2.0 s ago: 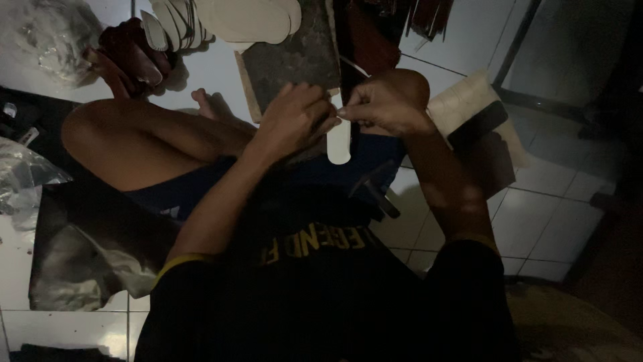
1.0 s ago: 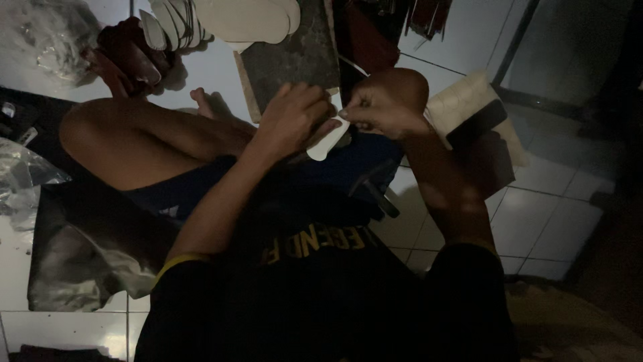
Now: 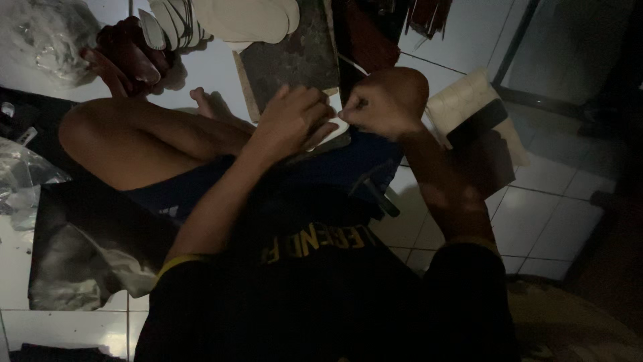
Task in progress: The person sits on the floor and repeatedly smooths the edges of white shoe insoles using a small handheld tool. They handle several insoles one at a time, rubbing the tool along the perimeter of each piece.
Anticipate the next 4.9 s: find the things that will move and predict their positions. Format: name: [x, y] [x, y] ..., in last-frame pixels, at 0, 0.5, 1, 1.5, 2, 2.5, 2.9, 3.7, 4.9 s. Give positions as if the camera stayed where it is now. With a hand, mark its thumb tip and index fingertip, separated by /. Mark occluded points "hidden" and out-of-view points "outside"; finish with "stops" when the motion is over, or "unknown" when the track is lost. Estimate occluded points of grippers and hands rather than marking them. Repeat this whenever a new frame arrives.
white insole: [330, 136] [332, 132] [335, 126] [340, 120] [346, 117] [343, 120] [346, 123] [346, 125] [346, 129]
left hand: [332, 128]/[328, 115] [330, 130]/[330, 117] [327, 129]/[330, 122] [334, 122]/[337, 111] [333, 122]/[345, 108] [330, 114]/[336, 104] [333, 120]/[331, 108] [332, 121]/[328, 107] [331, 122]/[324, 111]
right hand: [343, 116]/[350, 116] [340, 115]/[349, 116] [344, 108]/[350, 113] [345, 92]/[343, 99] [353, 85]/[348, 100] [348, 108]/[349, 107] [340, 110]/[349, 113] [337, 112]/[344, 111] [338, 111]/[344, 115]

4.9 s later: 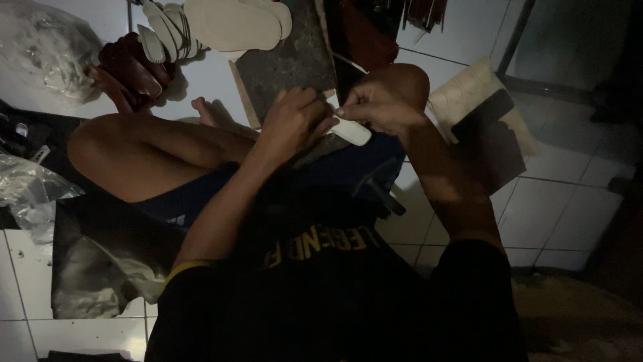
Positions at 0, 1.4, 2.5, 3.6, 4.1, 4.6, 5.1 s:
white insole: [349, 131] [344, 137] [335, 137] [333, 136] [329, 136] stops

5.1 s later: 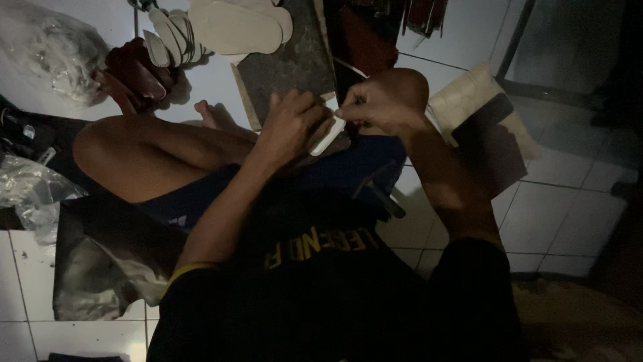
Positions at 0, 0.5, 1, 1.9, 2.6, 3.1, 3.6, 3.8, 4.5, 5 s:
white insole: [328, 137] [330, 135] [334, 133] [333, 121] [332, 121] [335, 121] [333, 120] [333, 119] [323, 93] [325, 94]
dark hammer: [378, 188] [378, 188] [378, 188] [383, 136] [355, 133] [376, 123] [372, 124] [356, 125] [365, 128] [353, 141]
left hand: [329, 124]/[326, 115] [323, 129]/[328, 118] [321, 139]/[332, 128] [326, 142]/[329, 127] [325, 146]/[329, 134] [325, 146]/[332, 131] [333, 143]/[330, 136] [333, 144]/[330, 136] [313, 126]/[324, 101] [305, 120]/[326, 98]
right hand: [341, 115]/[350, 118] [339, 117]/[348, 117] [339, 117]/[349, 118] [370, 151]/[371, 161] [346, 139]/[351, 133] [363, 123]/[359, 121] [359, 136]/[360, 140] [344, 132]/[348, 131] [352, 137]/[353, 130] [345, 146]/[338, 124]

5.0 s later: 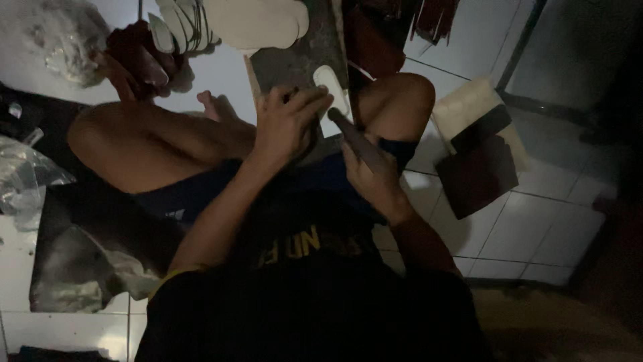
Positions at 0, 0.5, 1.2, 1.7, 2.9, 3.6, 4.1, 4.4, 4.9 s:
white insole: [331, 90] [330, 93] [307, 108] [282, 116] hidden hidden hidden hidden hidden
white insole: hidden hidden hidden hidden [281, 37] [339, 119] [340, 123] [343, 123] [358, 120]
dark hammer: [358, 140] [381, 130] [385, 201] [403, 186] hidden hidden [382, 198] stops
left hand: [308, 115]/[331, 95] [310, 114]/[323, 86] [301, 146]/[307, 122] [279, 142]/[278, 115] [263, 49]/[267, 18] [329, 133]/[335, 108] [335, 127]/[336, 109] [328, 129]/[333, 116] [340, 128]/[351, 117]
right hand: [348, 144]/[343, 122] [370, 133]/[364, 115] [378, 191]/[390, 190] [396, 177]/[405, 174] [387, 164]/[394, 156] [347, 117]/[348, 98] [350, 116]/[346, 105] [353, 119]/[345, 113] [360, 103]/[361, 102]

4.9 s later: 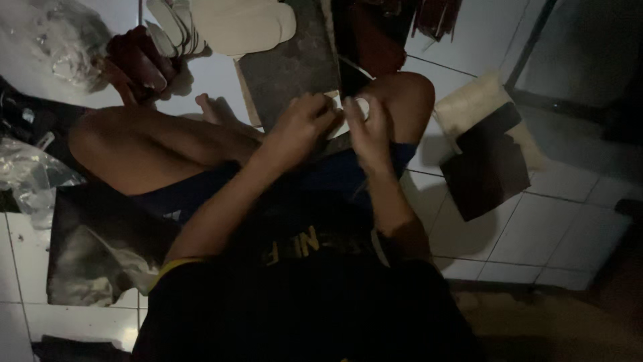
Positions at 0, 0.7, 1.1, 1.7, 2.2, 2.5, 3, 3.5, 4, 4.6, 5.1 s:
white insole: [347, 117] [349, 119] [346, 127] [349, 133] [351, 135] [352, 137] [352, 138] [351, 140] [347, 142] [344, 144] [341, 144]
left hand: [327, 125]/[338, 114] [336, 123]/[345, 111] [331, 118]/[331, 110] [336, 129]/[332, 109] [338, 128]/[330, 112] [336, 126]/[330, 112] [336, 126]/[331, 114] [336, 127]/[327, 116] stops
right hand: [349, 100]/[350, 99] [355, 92]/[349, 94] [348, 111]/[350, 107] [342, 118]/[348, 117] [344, 117]/[348, 117] [343, 118]/[347, 118] [342, 119]/[347, 118] [342, 120]/[351, 120] stops

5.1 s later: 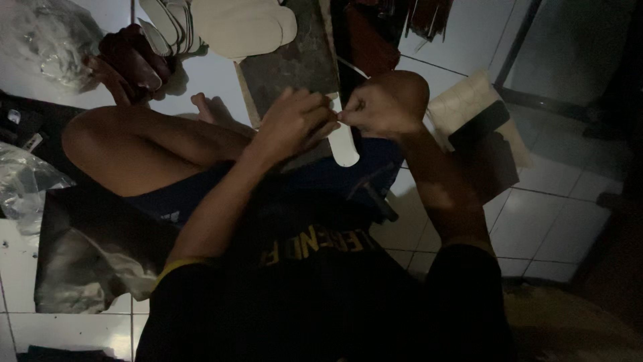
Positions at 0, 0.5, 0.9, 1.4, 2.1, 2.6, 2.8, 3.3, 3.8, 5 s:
white insole: [342, 142] [337, 143] [333, 144] [331, 144] [328, 144] [326, 142] [325, 142] [328, 140] [331, 136] [347, 117]
left hand: [333, 128]/[330, 119] [333, 128]/[331, 118] [334, 132]/[328, 120] [335, 128]/[328, 118] [334, 128]/[329, 121] [334, 129]/[328, 121] [332, 130]/[331, 122] [331, 133]/[330, 125] [319, 137]/[332, 127] [336, 127]/[347, 111]
right hand: [342, 119]/[349, 120] [340, 118]/[346, 120] [338, 118]/[348, 122] [339, 116]/[350, 119] [342, 120]/[351, 121] [340, 119]/[348, 120] [341, 124]/[348, 120] [337, 121]/[347, 119] [338, 120]/[351, 119] [353, 86]/[348, 97]

